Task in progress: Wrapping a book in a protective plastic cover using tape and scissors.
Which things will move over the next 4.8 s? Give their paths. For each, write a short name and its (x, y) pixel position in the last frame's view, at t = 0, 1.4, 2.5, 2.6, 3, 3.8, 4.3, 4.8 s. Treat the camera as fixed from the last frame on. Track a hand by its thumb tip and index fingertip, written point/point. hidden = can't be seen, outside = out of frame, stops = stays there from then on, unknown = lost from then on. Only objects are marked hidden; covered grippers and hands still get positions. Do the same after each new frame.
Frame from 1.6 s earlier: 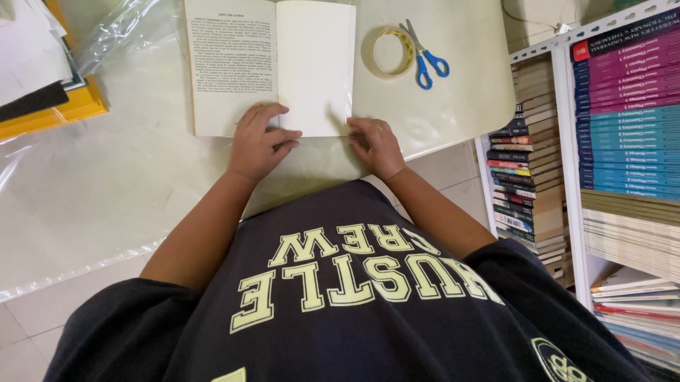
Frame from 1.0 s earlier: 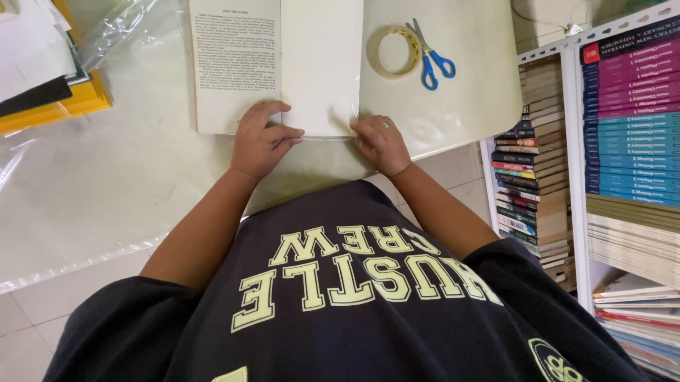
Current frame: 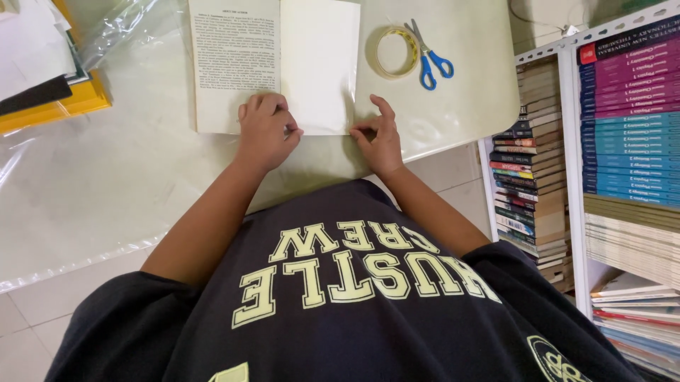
open paperback book with clear plastic cover: (276, 66) (273, 61) (270, 57) (269, 57) stops
left hand: (298, 133)/(290, 132) (349, 135)/(345, 134) (342, 124)/(332, 125) (340, 125)/(330, 125) (339, 122)/(326, 124) (331, 125)/(325, 123) (328, 125)/(324, 127) (330, 128)/(320, 131)
right hand: (353, 132)/(374, 96) (368, 119)/(387, 84) (351, 119)/(383, 75) (351, 119)/(384, 77) (348, 123)/(377, 83) (345, 123)/(374, 77) stops

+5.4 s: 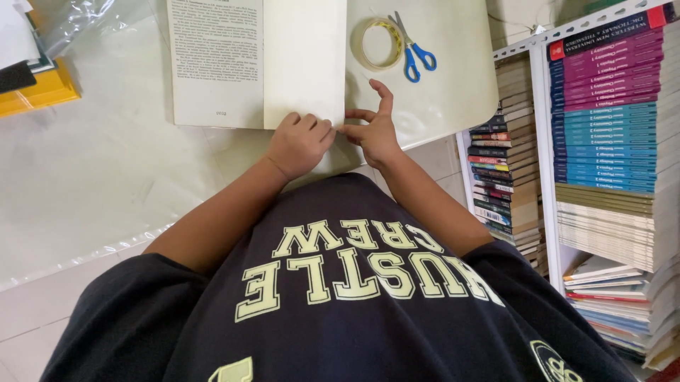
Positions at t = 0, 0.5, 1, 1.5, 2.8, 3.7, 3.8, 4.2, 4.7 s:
open paperback book with clear plastic cover: (260, 63) (262, 62) (260, 63) (265, 66) (267, 65) (265, 63) (264, 63) (261, 57) (253, 50)
left hand: (326, 139)/(327, 132) (329, 140)/(328, 137) (326, 129)/(327, 129) (332, 136)/(332, 126) (341, 137)/(339, 136) (349, 168)/(335, 166) (347, 165)/(335, 164) (332, 114)/(329, 106) (322, 121)/(320, 116)
right hand: (342, 129)/(373, 84) (347, 129)/(377, 87) (338, 137)/(351, 98) (339, 135)/(349, 124) (350, 118)/(374, 88) (350, 120)/(365, 95) (349, 122)/(366, 97) (342, 134)/(367, 106) (336, 127)/(362, 103)

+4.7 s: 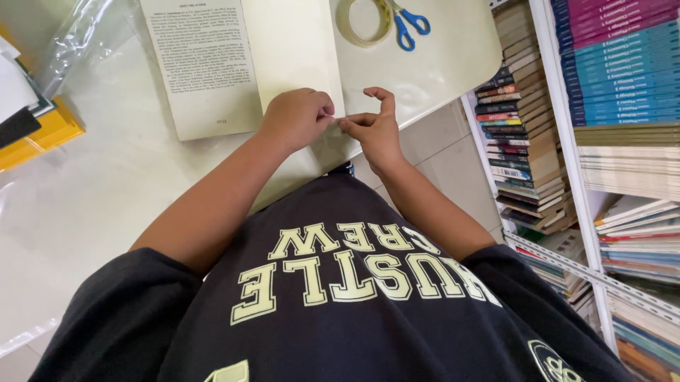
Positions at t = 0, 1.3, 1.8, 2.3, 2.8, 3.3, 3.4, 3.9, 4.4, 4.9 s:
left hand: (329, 121)/(326, 116) (329, 136)/(328, 132) (335, 143)/(338, 125) (337, 133)/(334, 129) (339, 137)/(340, 123) (335, 131)/(335, 118) (337, 130)/(335, 118) (336, 128)/(332, 127) (331, 130)/(326, 131) (325, 129)/(318, 122)
right hand: (344, 124)/(367, 94) (341, 126)/(360, 97) (343, 128)/(361, 99) (347, 127)/(366, 95) (346, 118)/(359, 91) (347, 119)/(360, 95) (348, 119)/(360, 95) (353, 119)/(360, 94) (342, 126)/(341, 98) (338, 125)/(332, 88)

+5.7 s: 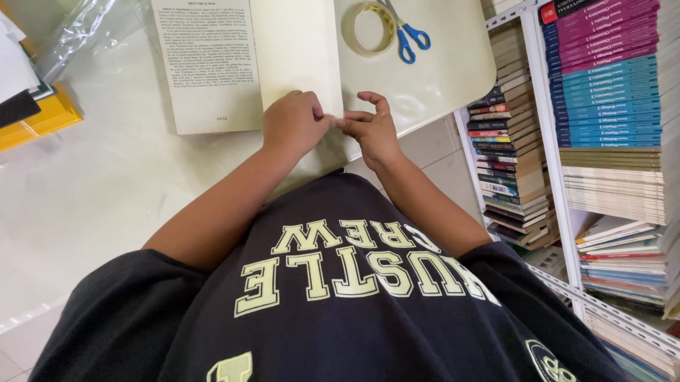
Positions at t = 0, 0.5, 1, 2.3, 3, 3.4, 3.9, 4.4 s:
left hand: (330, 121)/(315, 121) (328, 127)/(325, 122) (329, 122)/(325, 120) (325, 117)/(320, 118) (335, 139)/(337, 115) (331, 123)/(332, 117) (328, 119)/(326, 119) (327, 120)/(325, 112)
right hand: (342, 124)/(361, 96) (338, 126)/(359, 88) (346, 107)/(349, 90) (337, 120)/(349, 91) (347, 115)/(359, 91) (352, 110)/(365, 85) (340, 124)/(345, 98) (342, 122)/(356, 98)

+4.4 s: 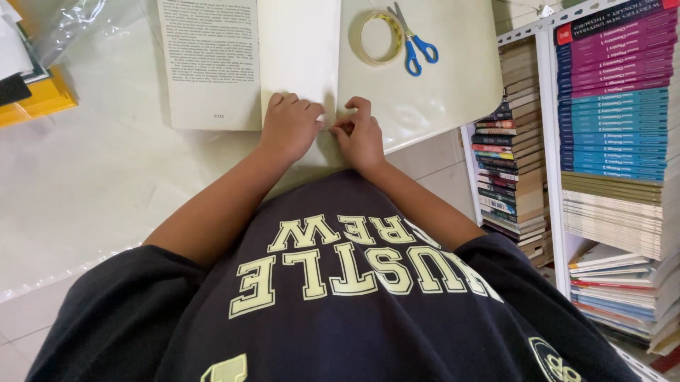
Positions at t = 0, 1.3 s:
right hand: (335, 129)/(350, 106) (338, 123)/(360, 88)

